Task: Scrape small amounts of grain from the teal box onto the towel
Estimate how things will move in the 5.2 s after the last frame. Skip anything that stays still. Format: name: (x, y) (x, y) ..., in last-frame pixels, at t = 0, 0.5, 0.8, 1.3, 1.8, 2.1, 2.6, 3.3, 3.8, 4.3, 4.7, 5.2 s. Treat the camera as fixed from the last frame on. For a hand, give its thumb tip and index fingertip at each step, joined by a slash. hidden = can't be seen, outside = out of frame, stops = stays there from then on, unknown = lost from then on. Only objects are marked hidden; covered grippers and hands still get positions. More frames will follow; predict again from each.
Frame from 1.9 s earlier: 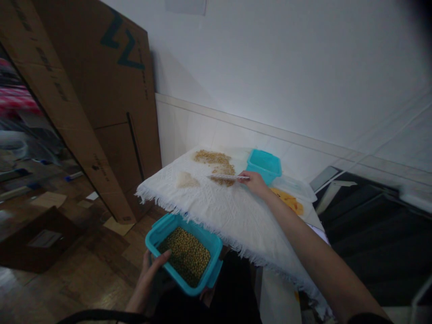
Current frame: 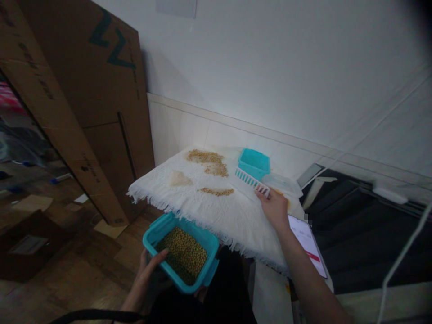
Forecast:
teal plastic box of beans: (181, 252) (184, 254) (184, 254) (185, 254) (185, 254) (187, 255) (186, 254) (187, 255) (186, 255) (188, 255) (190, 255) (190, 252)
white slotted plastic scraper: (250, 185) (248, 191) (245, 195) (248, 205) (247, 200) (242, 204) (242, 208) (242, 207) (236, 206) (238, 209) (240, 216) (240, 224)
left hand: (168, 247)/(157, 242) (172, 247)/(162, 242) (172, 248)/(161, 242) (172, 248)/(161, 241) (173, 248)/(161, 242) (173, 248)/(161, 242) (173, 248)/(161, 241) (173, 248)/(163, 241) (173, 248)/(161, 241) (174, 247)/(163, 240) (177, 247)/(165, 240) (177, 244)/(167, 237)
right hand: (256, 190)/(257, 193) (254, 200)/(254, 207) (253, 204)/(252, 211) (255, 218)/(255, 226) (256, 212)/(256, 217) (251, 215)/(250, 216) (253, 222)/(252, 220) (250, 220)/(249, 217) (247, 216)/(244, 215) (249, 221)/(245, 219) (250, 228)/(247, 226) (253, 239)/(250, 235)

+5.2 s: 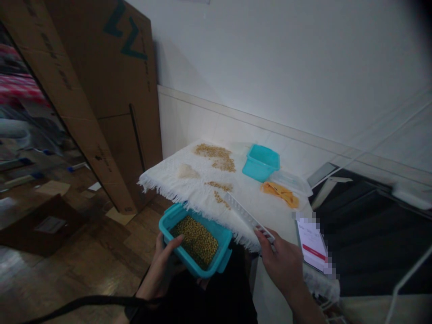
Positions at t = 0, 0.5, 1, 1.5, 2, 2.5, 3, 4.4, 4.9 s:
teal plastic box of beans: (196, 240) (197, 240) (191, 239) (191, 239) (191, 237) (187, 237) (185, 236) stops
white slotted plastic scraper: (247, 217) (237, 225) (236, 202) (238, 214) (235, 212) (227, 218) (229, 184) (221, 185) (218, 191)
left hand: (184, 232)/(174, 225) (184, 232)/(173, 226) (179, 231)/(168, 226) (179, 232)/(170, 225) (177, 230)/(168, 224) (174, 230)/(164, 223) stops
right hand: (259, 232)/(256, 229) (252, 238)/(244, 232) (248, 211)/(245, 210) (251, 224)/(246, 222) (248, 223)/(243, 220) (243, 223)/(234, 219) (238, 191)/(237, 195) (232, 190)/(229, 193) (230, 197)/(225, 196)

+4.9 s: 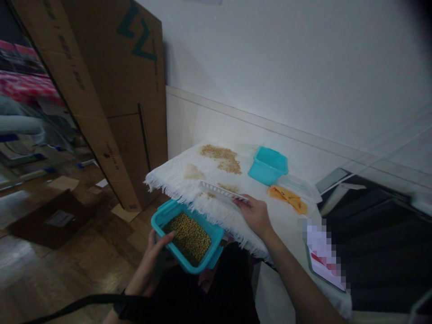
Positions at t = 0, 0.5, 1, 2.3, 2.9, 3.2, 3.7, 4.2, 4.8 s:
white slotted plastic scraper: (224, 193) (219, 218) (238, 183) (232, 187) (230, 190) (229, 193) (228, 197) (222, 217) (248, 186)
right hand: (236, 199)/(231, 199) (236, 222)/(227, 219) (247, 190)/(246, 193) (241, 193)/(240, 198) (240, 196)/(240, 201) (241, 200)/(239, 202) (239, 204)/(237, 206) (237, 222)/(231, 222) (258, 190)/(256, 193)

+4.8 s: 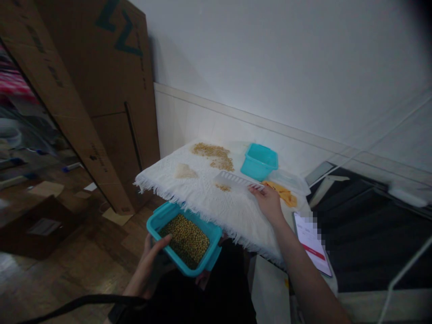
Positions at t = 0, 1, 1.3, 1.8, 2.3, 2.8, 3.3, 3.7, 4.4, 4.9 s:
teal plastic box of beans: (184, 238) (185, 239) (186, 240) (186, 240) (187, 240) (187, 240) (190, 243) stops
white slotted plastic scraper: (240, 183) (240, 187) (240, 192) (244, 194) (244, 196) (244, 197) (241, 199) (251, 205) (247, 221) (243, 213)
right hand: (249, 186)/(248, 189) (253, 193)/(251, 196) (252, 196)/(250, 197) (254, 198)/(253, 200) (255, 199)/(253, 201) (255, 202)/(253, 204) (253, 205)/(250, 206) (260, 214)/(259, 215) (259, 234)/(255, 231) (255, 222)/(251, 221)

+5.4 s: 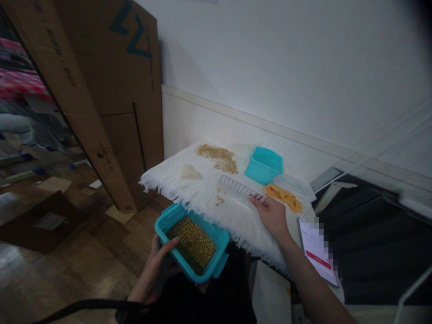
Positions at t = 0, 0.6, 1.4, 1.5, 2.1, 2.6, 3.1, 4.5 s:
white slotted plastic scraper: (240, 192) (243, 193) (241, 193) (240, 193) (239, 195) (238, 197) (235, 201) (234, 216)
right hand: (251, 196)/(249, 199) (254, 197)/(253, 201) (253, 198)/(251, 201) (253, 198)/(251, 201) (251, 199)/(250, 204) (250, 203)/(248, 205) (248, 207)/(245, 210) (250, 225)/(245, 222)

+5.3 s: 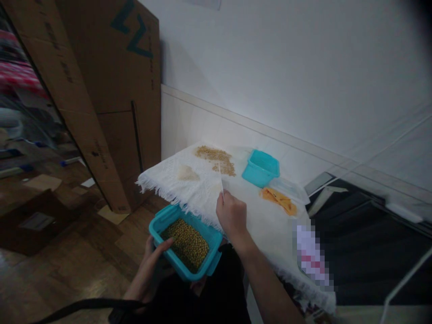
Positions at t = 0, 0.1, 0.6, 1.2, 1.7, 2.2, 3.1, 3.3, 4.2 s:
teal plastic box of beans: (186, 242) (186, 242) (185, 243) (186, 243) (193, 249) stops
white slotted plastic scraper: (221, 180) (213, 176) (201, 165) (200, 187) (189, 167) (209, 161) (182, 176) (184, 170) (201, 159)
right hand: (223, 196)/(220, 197) (215, 192)/(213, 193) (203, 178)/(201, 182) (211, 188)/(212, 187) (197, 167)/(199, 165) (211, 162)/(215, 164) (188, 176)/(193, 177) (190, 172)/(196, 172) (206, 160)/(210, 161)

